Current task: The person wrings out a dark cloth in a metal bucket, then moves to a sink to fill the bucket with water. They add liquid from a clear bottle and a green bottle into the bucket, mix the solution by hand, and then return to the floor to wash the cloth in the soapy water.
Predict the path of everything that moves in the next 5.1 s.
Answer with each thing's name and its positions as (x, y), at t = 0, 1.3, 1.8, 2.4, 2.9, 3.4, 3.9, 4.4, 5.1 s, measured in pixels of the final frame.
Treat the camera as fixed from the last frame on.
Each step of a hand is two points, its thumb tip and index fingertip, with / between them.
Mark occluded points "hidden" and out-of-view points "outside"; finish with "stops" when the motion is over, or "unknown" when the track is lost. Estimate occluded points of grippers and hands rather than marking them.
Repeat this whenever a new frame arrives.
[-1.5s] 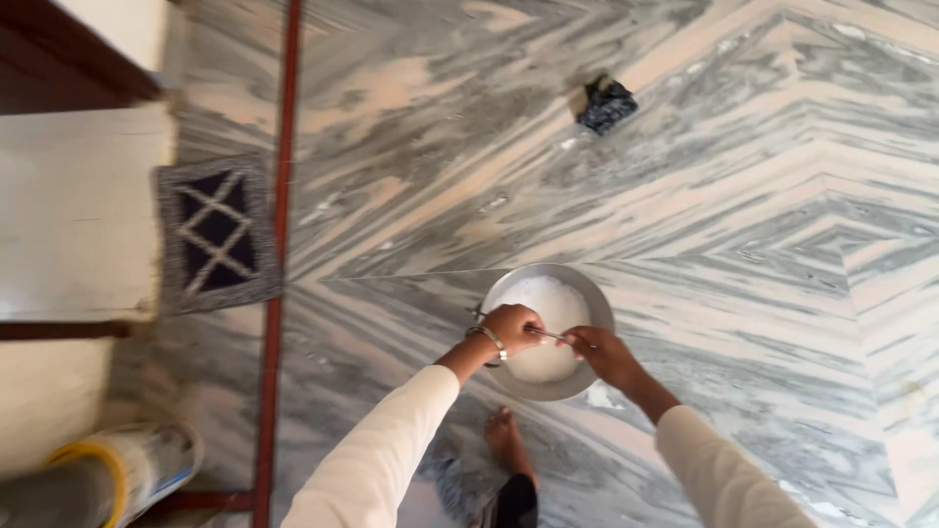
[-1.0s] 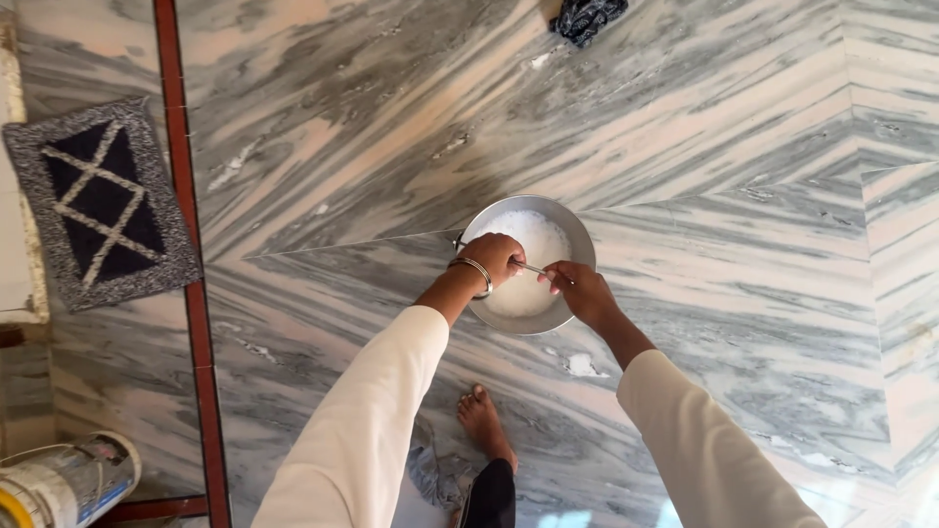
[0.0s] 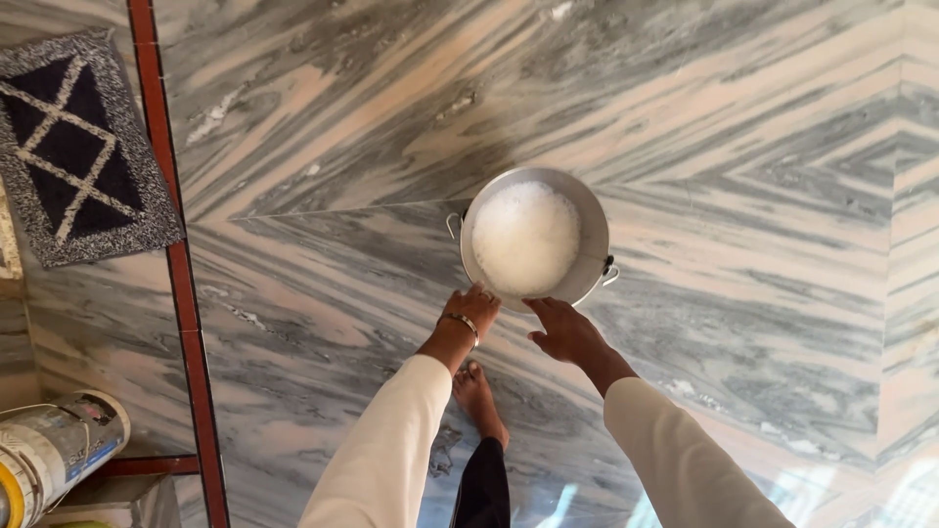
dark patterned cloth: outside outside outside outside outside outside (592, 207) (523, 231) (611, 336)
left hand: (482, 323)/(495, 300) (601, 114)/(588, 93) outside outside (616, 4)/(605, 7) (575, 32)/(585, 30) (535, 280)/(533, 288) (566, 301)/(522, 311) (654, 384)/(621, 400)
right hand: (532, 337)/(528, 298) (683, 83)/(650, 63) outside outside outside outside (642, 171)/(608, 143) (583, 230)/(553, 237) (666, 346)/(632, 334)

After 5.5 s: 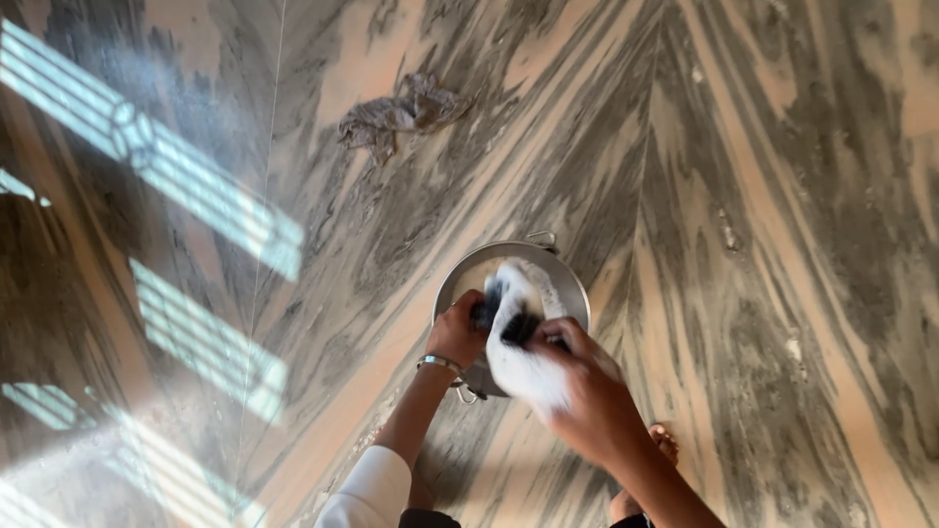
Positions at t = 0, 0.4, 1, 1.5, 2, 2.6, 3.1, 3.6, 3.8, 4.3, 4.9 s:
dark patterned cloth: (514, 326) (514, 298) (543, 369) (521, 333) (510, 353) (526, 346) (527, 349) (584, 376) (589, 401) (559, 400) (555, 404)
left hand: (492, 326)/(487, 298) (487, 354)/(490, 314) (507, 345)/(501, 317) (501, 343)/(508, 329) (498, 318)/(514, 328) (493, 310)/(506, 317) (511, 326)/(506, 324) (601, 384)/(590, 365) (592, 411)/(594, 396) (609, 465)/(617, 464) (582, 465)/(590, 460)
right hand: (551, 396)/(530, 350) (521, 345)/(508, 331) (584, 409)/(573, 371) (520, 332)/(521, 309) (492, 402)/(503, 339) (518, 347)/(529, 326) (542, 327)/(541, 324) (554, 325)/(536, 332) (536, 321)/(531, 341) (491, 359)/(514, 392) (474, 371)/(508, 385)

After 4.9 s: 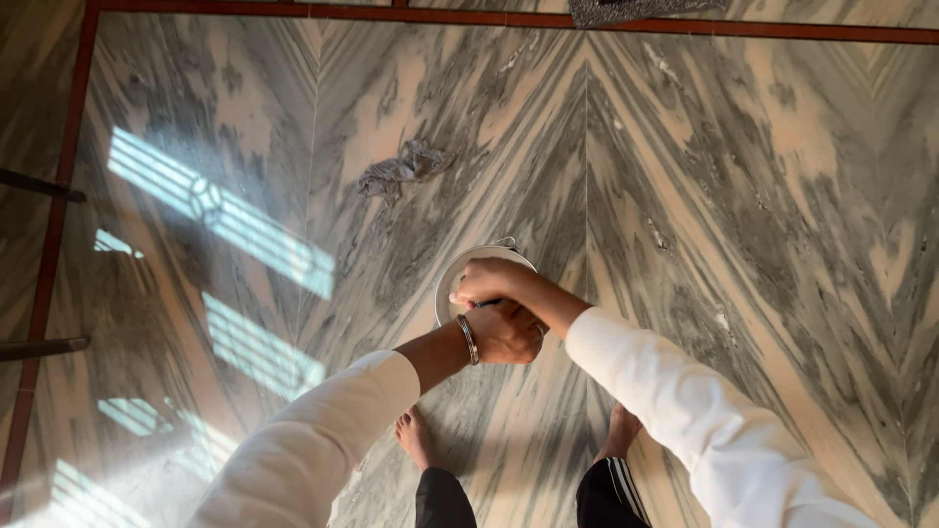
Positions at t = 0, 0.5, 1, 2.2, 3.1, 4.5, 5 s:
dark patterned cloth: (499, 305) (566, 273) (923, 169) outside outside outside outside
left hand: (514, 334)/(517, 328) (540, 312)/(567, 298) outside outside outside outside outside
right hand: (456, 299)/(476, 305) (529, 239)/(516, 248) (926, 183)/(921, 175) outside outside outside outside

